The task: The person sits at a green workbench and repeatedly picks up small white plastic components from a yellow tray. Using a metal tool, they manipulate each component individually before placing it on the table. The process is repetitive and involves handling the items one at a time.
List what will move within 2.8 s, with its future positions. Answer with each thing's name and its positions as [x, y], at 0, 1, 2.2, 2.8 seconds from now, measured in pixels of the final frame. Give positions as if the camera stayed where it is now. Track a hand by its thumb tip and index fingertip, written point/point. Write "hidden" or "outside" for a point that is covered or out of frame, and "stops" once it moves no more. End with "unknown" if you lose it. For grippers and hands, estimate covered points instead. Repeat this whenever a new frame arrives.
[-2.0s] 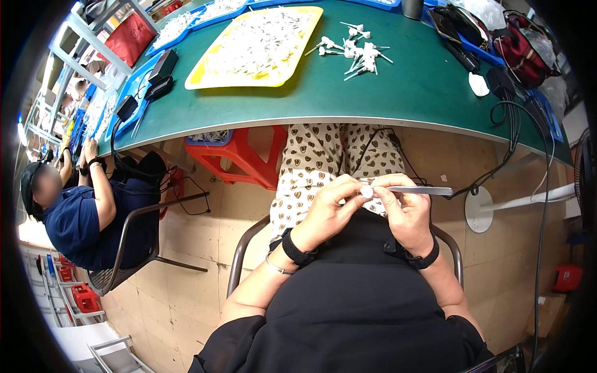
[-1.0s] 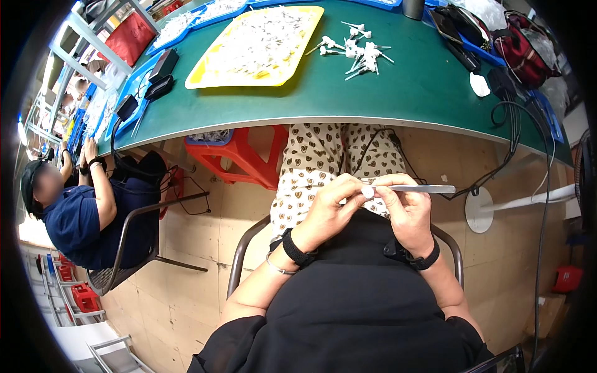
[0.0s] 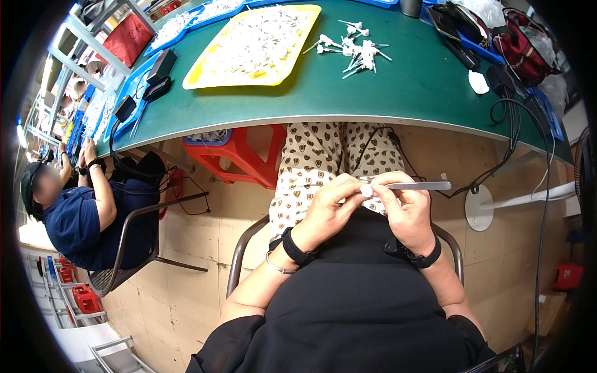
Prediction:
metal tweezers: [411, 186] [411, 187] [412, 188] [396, 196]

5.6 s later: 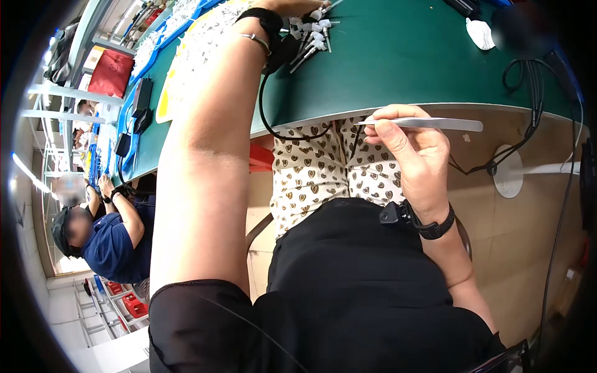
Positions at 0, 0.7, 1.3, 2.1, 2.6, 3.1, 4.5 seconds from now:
metal tweezers: [422, 122] [394, 152] [390, 152] [384, 159] [381, 180] [379, 187] [384, 179]
white plastic stemmed component: hidden hidden [287, 45] [297, 159] [328, 177] [334, 184] [336, 185]
bunch of white plastic components: [311, 34] [325, 46] stops
left hand: [318, 6]/outside [291, 25]/[288, 16] [288, 47]/[280, 32] [308, 163]/[301, 158] [330, 183]/[330, 175] [335, 189]/[333, 183] [337, 191]/[335, 186]
right hand: [373, 126]/[372, 117] [344, 161]/[342, 151] [338, 166]/[336, 156] [350, 165]/[343, 153] [342, 183]/[341, 173] [338, 189]/[336, 186] [343, 185]/[342, 184]

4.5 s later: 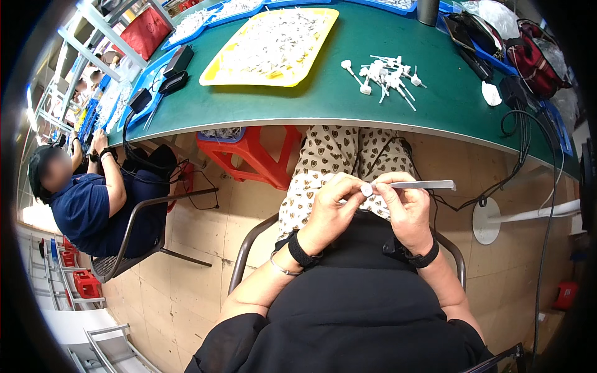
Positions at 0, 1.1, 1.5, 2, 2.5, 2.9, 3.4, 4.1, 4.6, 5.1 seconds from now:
metal tweezers: [414, 185] [412, 192] [412, 191] [409, 193] [406, 194] [411, 193] [410, 192] [412, 189] stops

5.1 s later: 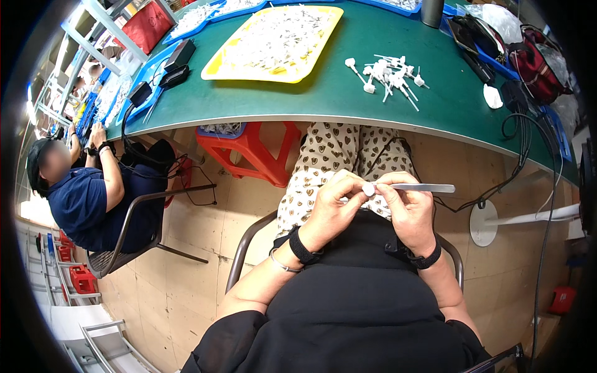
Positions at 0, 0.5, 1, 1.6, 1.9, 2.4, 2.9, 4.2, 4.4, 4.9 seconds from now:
white plastic stemmed component: [368, 188] [368, 188] [366, 186] [366, 186] [367, 187] [367, 187] [367, 189] [360, 180] [359, 182] [349, 144]
left hand: [370, 193]/[368, 188] [368, 193]/[367, 190] [366, 192]/[367, 184] [364, 191]/[366, 183] [364, 190]/[365, 185] [365, 191]/[365, 186] [364, 193]/[366, 188] [363, 187]/[364, 181] [356, 185]/[362, 174] [347, 143]/[347, 138]
right hand: [381, 186]/[379, 185] [380, 188]/[380, 185] [376, 191]/[374, 184] [374, 188]/[375, 182] [375, 187]/[374, 182] [377, 187]/[376, 183] [375, 189]/[374, 186] [385, 182]/[384, 173] [386, 179]/[386, 169] [388, 178]/[387, 169]

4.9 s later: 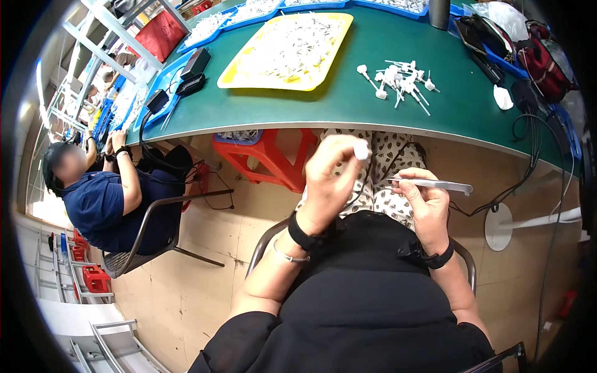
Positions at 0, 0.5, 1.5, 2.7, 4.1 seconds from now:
metal tweezers: [430, 184] [433, 183] [433, 182] [425, 200] [424, 194]
white plastic stemmed component: [361, 150] [366, 69] [371, 66] stops
white plastic stemmed component: [364, 72] [373, 107] [387, 187] [379, 191] [382, 195]
left hand: [360, 149]/[360, 144] [371, 72]/[361, 65] [382, 193]/[386, 184] [380, 197]/[382, 191] [380, 199]/[385, 191]
right hand: [401, 182]/[400, 173] [401, 181]/[402, 173] [408, 182]/[404, 171] [390, 193]/[392, 188] [392, 194]/[391, 191]

